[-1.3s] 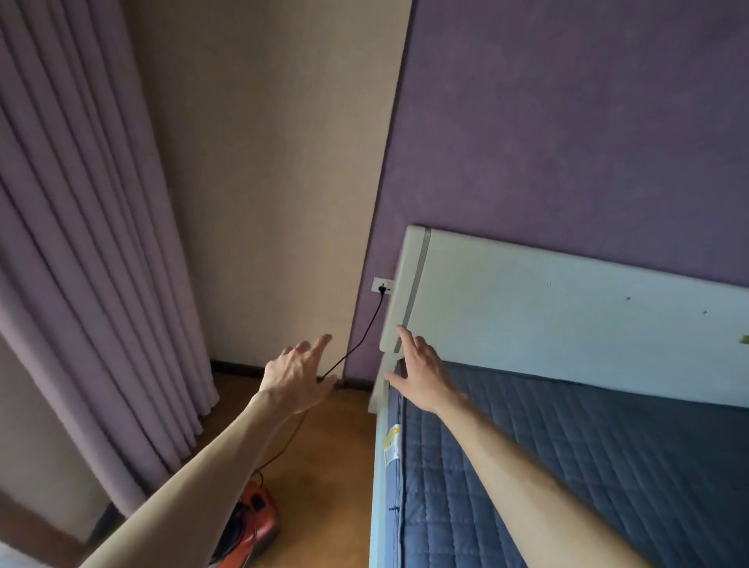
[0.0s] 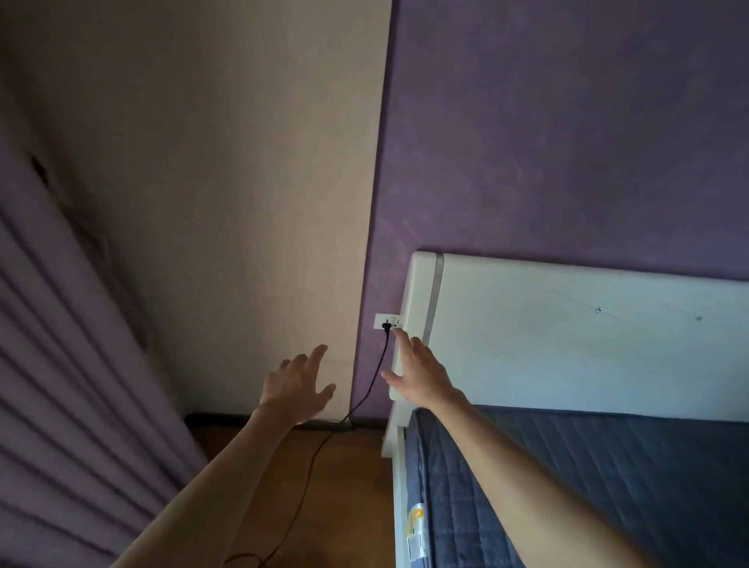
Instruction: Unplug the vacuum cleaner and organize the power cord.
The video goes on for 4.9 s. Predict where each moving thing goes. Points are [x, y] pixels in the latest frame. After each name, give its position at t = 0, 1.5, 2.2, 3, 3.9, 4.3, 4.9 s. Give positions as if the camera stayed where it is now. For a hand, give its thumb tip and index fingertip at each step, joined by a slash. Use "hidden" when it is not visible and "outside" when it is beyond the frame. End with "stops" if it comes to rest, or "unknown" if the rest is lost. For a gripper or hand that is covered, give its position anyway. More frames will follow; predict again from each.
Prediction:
black power cord with plug: [386, 327] [386, 327] [386, 327] [383, 341] [318, 354] [256, 387] [145, 476]
left hand: [337, 379]/[324, 339] [375, 381]/[371, 368] [365, 401]/[370, 401] [374, 416]/[375, 409] [325, 450]/[329, 439] [285, 489]/[288, 478] outside/[213, 560]
right hand: [380, 369]/[394, 326] [379, 334]/[392, 326] [389, 331]/[391, 330] [385, 348]/[390, 342] [322, 360]/[324, 353] [260, 393]/[261, 386] [153, 480]/[152, 471]

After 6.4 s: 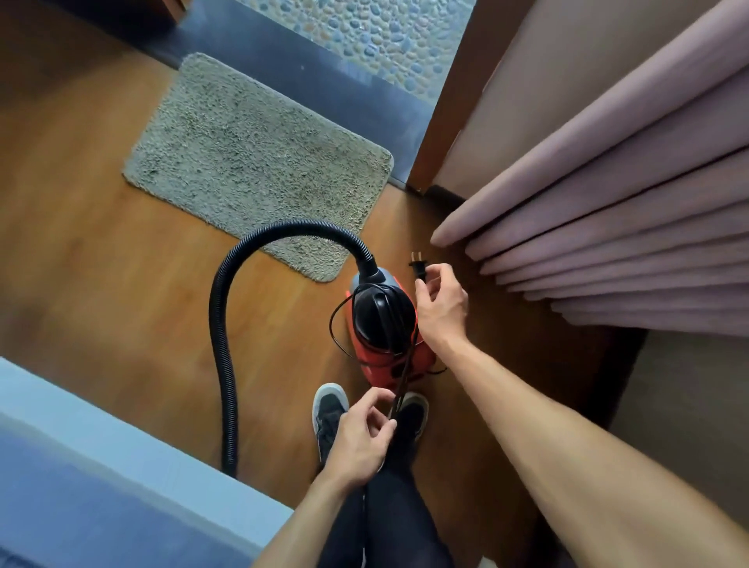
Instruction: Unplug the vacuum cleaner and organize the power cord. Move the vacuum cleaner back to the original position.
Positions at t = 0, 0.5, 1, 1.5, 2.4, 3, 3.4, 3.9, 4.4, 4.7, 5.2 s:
black power cord with plug: [419, 268] [387, 276] [382, 283] [374, 285] [364, 282] stops
left hand: [393, 421]/[399, 405] [394, 417]/[396, 405] [410, 400]/[410, 386] [405, 391]/[403, 377] [403, 375]/[392, 358] [326, 379]/[287, 360] [239, 385]/[199, 369] [229, 364]/[188, 346] [232, 342]/[196, 321] [224, 331]/[186, 314] [235, 333]/[222, 318]
right hand: [420, 280]/[423, 276] [389, 284]/[392, 277] [387, 292]/[387, 285] [376, 294]/[379, 287] [371, 321]/[397, 283] [364, 324]/[395, 279] [363, 328]/[395, 283] [359, 325]/[393, 283] [360, 323]/[395, 284] [363, 318]/[398, 283] [377, 322]/[396, 289]

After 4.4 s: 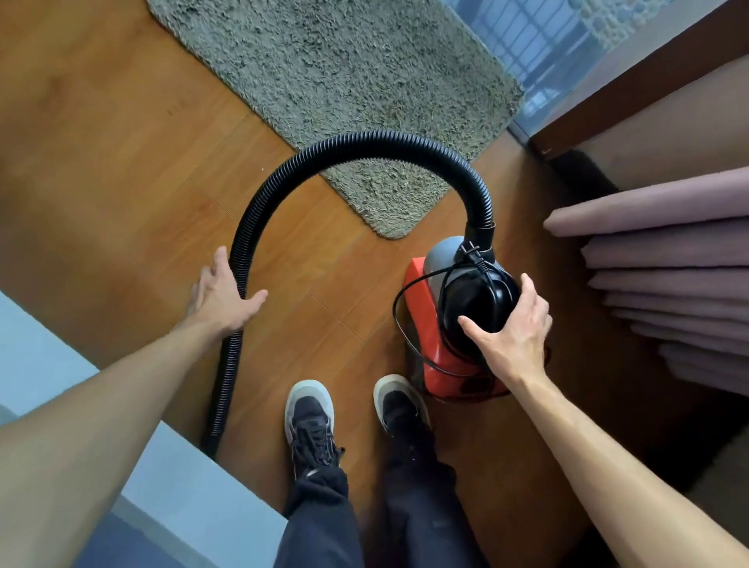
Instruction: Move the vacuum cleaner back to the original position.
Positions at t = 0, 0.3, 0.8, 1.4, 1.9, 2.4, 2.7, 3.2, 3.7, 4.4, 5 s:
red canister vacuum cleaner: [462, 319] [462, 319] [462, 319] [462, 319] [467, 341] [533, 276] outside hidden hidden hidden hidden
black power cord with plug: [473, 254] [473, 254] [473, 254] [473, 254] [490, 258] [616, 63] hidden hidden hidden hidden hidden
black ribbed vacuum hose: [284, 179] [284, 179] [299, 176] [303, 187] [324, 189] outside hidden hidden hidden hidden hidden
left hand: [266, 289]/[220, 245] [252, 269]/[204, 229] [268, 275]/[254, 249] [287, 280]/[262, 248] [314, 269]/[289, 233] [213, 73]/outside unknown
right hand: [461, 316]/[526, 276] [461, 308]/[528, 274] [480, 320]/[525, 283] [485, 303]/[506, 289] [501, 298]/[517, 295] [681, 137]/[728, 124] unknown

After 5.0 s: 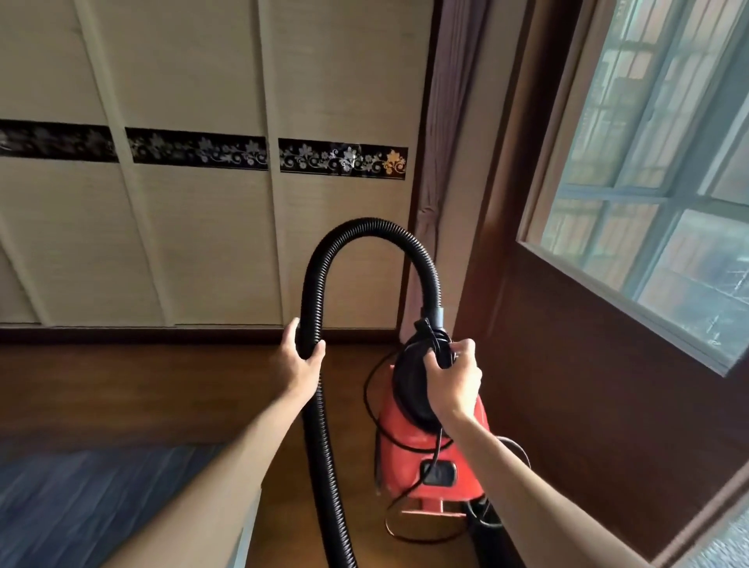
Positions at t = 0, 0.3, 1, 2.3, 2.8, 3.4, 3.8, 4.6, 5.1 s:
red canister vacuum cleaner: [427, 427] [400, 365] [379, 295] [344, 236] [359, 232] [377, 235] [377, 234] [373, 267] [374, 294]
black power cord with plug: [426, 328] [403, 292] [384, 246] [357, 213] [375, 213] [400, 222] [402, 224] [398, 261] [397, 290]
black ribbed vacuum hose: [314, 287] [310, 255] [315, 217] [315, 187] [341, 191] [376, 200] [387, 208] [405, 241] [401, 266]
left hand: [323, 344]/[299, 322] [316, 296]/[297, 279] [320, 243]/[306, 230] [316, 204]/[309, 195] [340, 205]/[337, 197] [371, 212]/[370, 205] [380, 217]/[382, 212] [392, 248]/[399, 244] [389, 271]/[396, 267]
right hand: [430, 349]/[447, 353] [404, 304]/[418, 307] [383, 253]/[392, 254] [355, 216]/[359, 217] [373, 214]/[375, 215] [395, 223]/[396, 224] [397, 225]/[397, 226] [393, 262]/[392, 264] [389, 290]/[391, 291]

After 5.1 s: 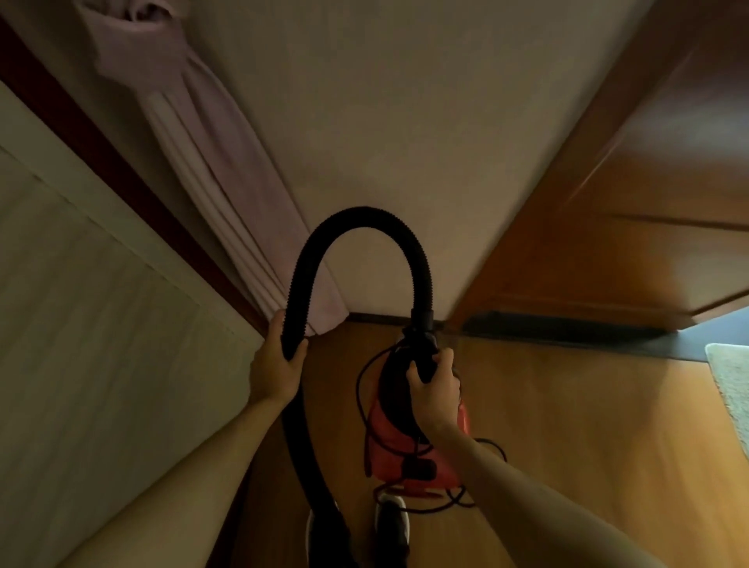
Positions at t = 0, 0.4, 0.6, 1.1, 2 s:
red canister vacuum cleaner: [412, 422] [381, 416] [366, 411] [355, 402] [352, 399]
black power cord with plug: [413, 341] [389, 354] [374, 358] [363, 361] [361, 360]
black ribbed vacuum hose: [301, 287] [308, 301] [305, 311] [304, 321] [302, 327]
left hand: [307, 335]/[286, 307] [308, 342]/[292, 317] [304, 347]/[290, 325] [303, 350]/[291, 333] [300, 355]/[292, 339]
right hand: [414, 366]/[426, 364] [388, 373]/[398, 375] [375, 378]/[384, 379] [362, 381]/[370, 380] [361, 374]/[370, 376]

